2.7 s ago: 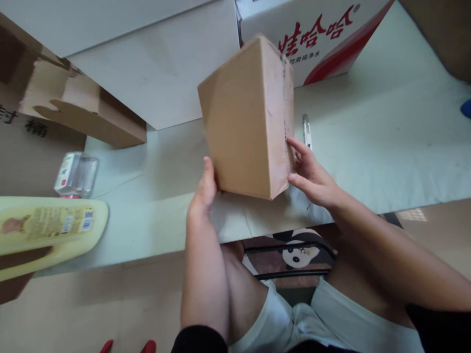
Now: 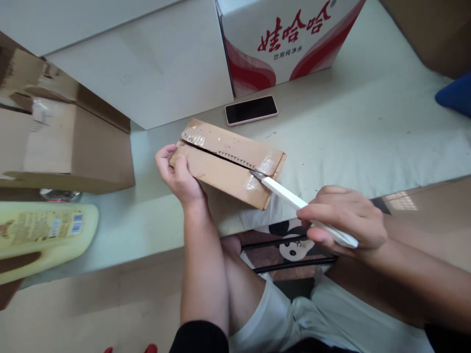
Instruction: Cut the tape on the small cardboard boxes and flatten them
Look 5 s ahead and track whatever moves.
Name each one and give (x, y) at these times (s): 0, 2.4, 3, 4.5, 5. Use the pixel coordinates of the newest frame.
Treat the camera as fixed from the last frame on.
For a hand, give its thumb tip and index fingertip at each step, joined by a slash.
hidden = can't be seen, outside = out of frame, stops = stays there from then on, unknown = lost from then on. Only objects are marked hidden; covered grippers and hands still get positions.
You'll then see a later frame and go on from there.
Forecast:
small brown cardboard box: (228, 165) (230, 149) (245, 151) (224, 134) (232, 121)
white utility knife: (303, 207) hidden hidden (287, 152) (287, 152)
left hand: (180, 155)/(173, 151) (161, 159)/(178, 165) (194, 159)/(207, 157) (170, 149)/(184, 151) (193, 151)/(186, 149)
right hand: (305, 233)/(294, 222) (281, 181)/(297, 131) (278, 182)/(273, 163) (295, 156)/(298, 134) (265, 160)/(279, 124)

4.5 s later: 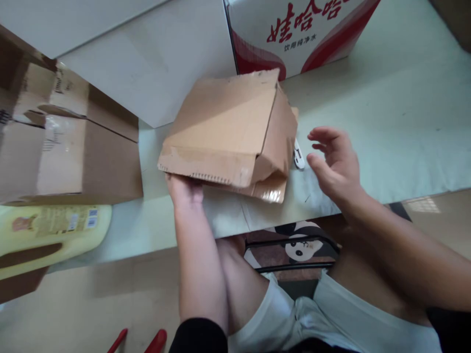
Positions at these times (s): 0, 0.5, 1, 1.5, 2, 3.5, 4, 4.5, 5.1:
small brown cardboard box: (230, 132) (233, 122) (242, 122) (240, 123) (228, 132) hidden outside stops
small brown cardboard box: (74, 163) (74, 163) (74, 163) (74, 163) (74, 163) (74, 163) (74, 163) (74, 163) (80, 170)
left hand: (175, 149)/(189, 150) (198, 151)/(191, 148) (202, 149)/(198, 146) (195, 146)/(192, 143) (191, 156)/(193, 152) (202, 151)/(208, 154) (188, 153)/(197, 156) (122, 185)/(136, 191) (106, 211)/(121, 215)
right hand: (305, 156)/(309, 133) (272, 159)/(288, 121) (289, 130)/(300, 110) (293, 142)/(295, 116) (275, 171)/(259, 155) unknown

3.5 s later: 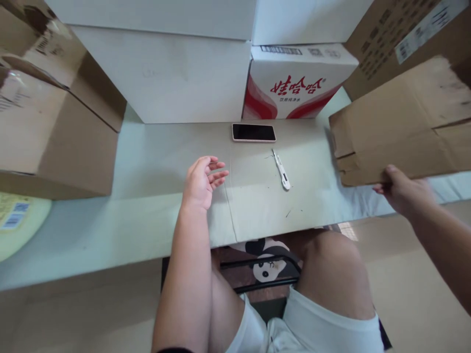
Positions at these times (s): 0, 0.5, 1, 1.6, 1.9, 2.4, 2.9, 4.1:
small brown cardboard box: (55, 142) (55, 142) (55, 142) (34, 146) (151, 142) (232, 174) (242, 185) (233, 147)
left hand: (209, 157)/(213, 161) (195, 155)/(201, 160) (112, 173)/(127, 182) (70, 202)/(91, 210) (16, 223)/(53, 224) (144, 165)/(174, 162) (208, 152)/(202, 140) (200, 158)/(204, 162)

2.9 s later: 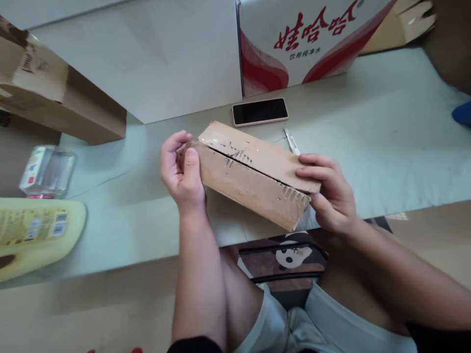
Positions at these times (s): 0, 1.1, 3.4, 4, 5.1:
small brown cardboard box: (250, 176) (235, 135) (236, 162) stops
white utility knife: (293, 144) (293, 144) (373, 207) (327, 211) (347, 212)
left hand: (192, 152)/(187, 136) (193, 156)/(202, 158) (186, 152)/(185, 147) (188, 154)/(186, 147) (193, 156)/(190, 147)
right hand: (307, 195)/(295, 175) (300, 206)/(272, 176) (367, 227)/(347, 220) (323, 224)/(316, 228) (339, 212)/(327, 221)

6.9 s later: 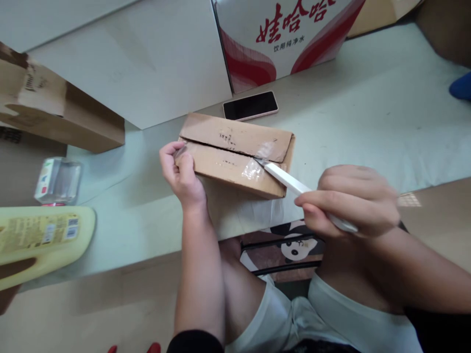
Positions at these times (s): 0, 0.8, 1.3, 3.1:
small brown cardboard box: (235, 155) (238, 153) (236, 156) (230, 145)
white utility knife: (305, 193) (309, 186) (326, 119) hidden
left hand: (185, 156)/(181, 149) (186, 157)/(182, 152) (183, 158)/(178, 154) (160, 162)/(180, 164)
right hand: (303, 201)/(302, 209) (304, 194)/(302, 203) (326, 146)/(320, 134) (273, 176)/(289, 121)

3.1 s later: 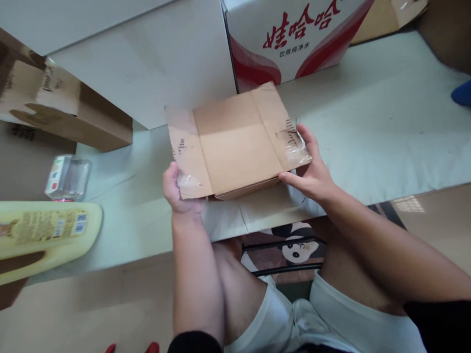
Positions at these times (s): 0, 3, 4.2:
small brown cardboard box: (235, 145) (377, 13) (377, 13)
small brown cardboard box: (70, 108) (70, 108) outside
left hand: (170, 160)/(188, 163) (169, 159)/(179, 159) (121, 202)/(118, 206)
right hand: (278, 176)/(294, 123) (346, 101)/(349, 97) (90, 158)/(71, 161)

